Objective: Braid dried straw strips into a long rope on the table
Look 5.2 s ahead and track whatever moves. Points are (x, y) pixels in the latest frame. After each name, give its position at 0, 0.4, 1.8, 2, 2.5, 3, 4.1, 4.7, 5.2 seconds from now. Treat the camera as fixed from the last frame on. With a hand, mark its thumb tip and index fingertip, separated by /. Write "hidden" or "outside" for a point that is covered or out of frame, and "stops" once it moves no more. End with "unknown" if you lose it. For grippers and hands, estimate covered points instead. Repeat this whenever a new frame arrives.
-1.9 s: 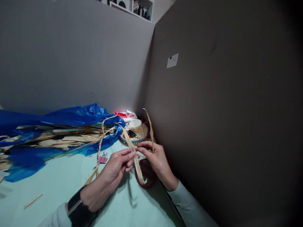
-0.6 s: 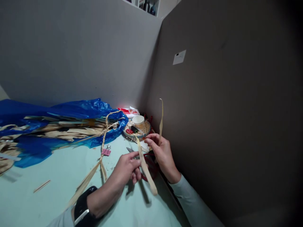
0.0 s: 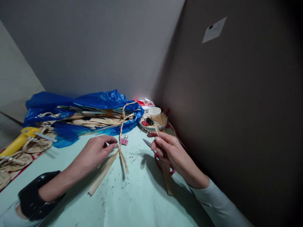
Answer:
tapered dried straw strip: (165, 169) (128, 147) (135, 148) (134, 150) (130, 150) (137, 146) (128, 156) (115, 173) (105, 180)
left hand: (120, 143)/(121, 145) (118, 151)/(117, 150) (126, 150)/(122, 155) (128, 148)/(124, 153) (130, 150)/(128, 153) (129, 151)/(122, 157) (127, 151)/(127, 157) (126, 148)/(121, 156) (123, 148)/(116, 155)
right hand: (155, 136)/(149, 139) (122, 157)/(127, 158) (132, 158)/(130, 162) (133, 158)/(133, 163) (134, 158)/(134, 162) (139, 154)/(138, 159) (125, 160)/(125, 177) (128, 146)/(129, 156) (121, 148)/(122, 157)

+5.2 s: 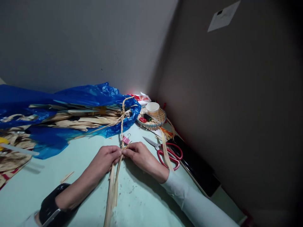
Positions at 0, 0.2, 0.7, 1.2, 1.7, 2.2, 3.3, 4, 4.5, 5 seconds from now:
tapered dried straw strip: (111, 189) (116, 193) (120, 194) (116, 195) (115, 198) (109, 221) (136, 195) (132, 195) (145, 220) (157, 194)
left hand: (126, 151)/(118, 160) (126, 152)/(119, 162) (123, 149)/(122, 157) (118, 150)/(120, 157) (118, 150)/(118, 154) (118, 162)/(123, 156) (130, 151)/(125, 156) (126, 154)/(124, 159) (127, 154)/(124, 158) (126, 157)/(123, 158)

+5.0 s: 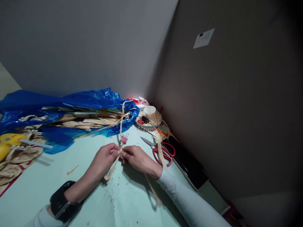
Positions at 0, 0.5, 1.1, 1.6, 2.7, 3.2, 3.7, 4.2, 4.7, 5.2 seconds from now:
tapered dried straw strip: (150, 185) (142, 187) (137, 185) (140, 189) (129, 192) (128, 196) (135, 191) (132, 192) (102, 193) (101, 196)
left hand: (124, 152)/(121, 154) (123, 153)/(121, 151) (124, 163)/(128, 164) (128, 149)/(125, 154) (126, 151)/(125, 158) (127, 153)/(126, 155) (124, 157)/(123, 166) (124, 151)/(124, 157) (130, 151)/(126, 157) (130, 150)/(126, 154)
right hand: (123, 154)/(124, 162) (123, 150)/(123, 161) (125, 152)/(124, 159) (125, 151)/(125, 160) (128, 147)/(128, 155) (122, 151)/(127, 161) (125, 152)/(124, 158) (124, 151)/(125, 157) (127, 155)/(126, 160) (139, 146)/(139, 153)

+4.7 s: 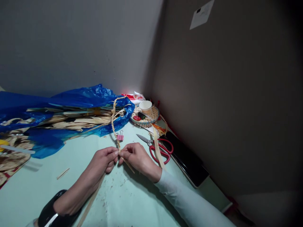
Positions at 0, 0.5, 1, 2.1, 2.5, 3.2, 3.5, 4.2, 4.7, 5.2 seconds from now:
wide dried straw strip: (158, 151) (158, 151) (160, 155) (138, 190) (125, 192) hidden hidden (151, 190) (150, 195) (148, 192)
tapered dried straw strip: (92, 199) (91, 202) (94, 193) (92, 201) (86, 216) (87, 214) (87, 213) (88, 218) hidden hidden
left hand: (123, 151)/(119, 157) (123, 150)/(120, 153) (122, 149)/(121, 154) (124, 152)/(121, 153) (122, 153)/(122, 154) (122, 155)/(122, 156) (121, 155)/(119, 157) (119, 155)/(118, 157) (114, 155)/(117, 161) (120, 168)/(125, 162)
right hand: (121, 155)/(119, 161) (133, 145)/(134, 152) (150, 131)/(148, 133) (122, 157)/(123, 159) (125, 155)/(125, 162) (118, 166)/(114, 166) (118, 176)/(115, 171) (118, 153)/(119, 163) (120, 154)/(118, 164) (117, 156)/(121, 163)

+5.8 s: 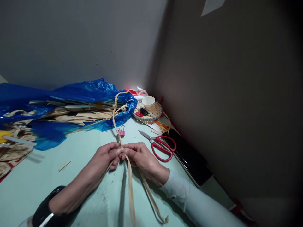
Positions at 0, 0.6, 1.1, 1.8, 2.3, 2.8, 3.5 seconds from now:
left hand: (126, 149)/(123, 151) (124, 152)/(121, 159) (123, 153)/(122, 156) (122, 154)/(121, 154) (115, 155)/(115, 163) (120, 171)/(126, 165) (127, 151)/(122, 160)
right hand: (121, 152)/(121, 160) (127, 155)/(128, 162) (123, 172)/(116, 168) (118, 151)/(123, 164) (120, 155)/(118, 164) (119, 155)/(118, 162) (122, 154)/(119, 166)

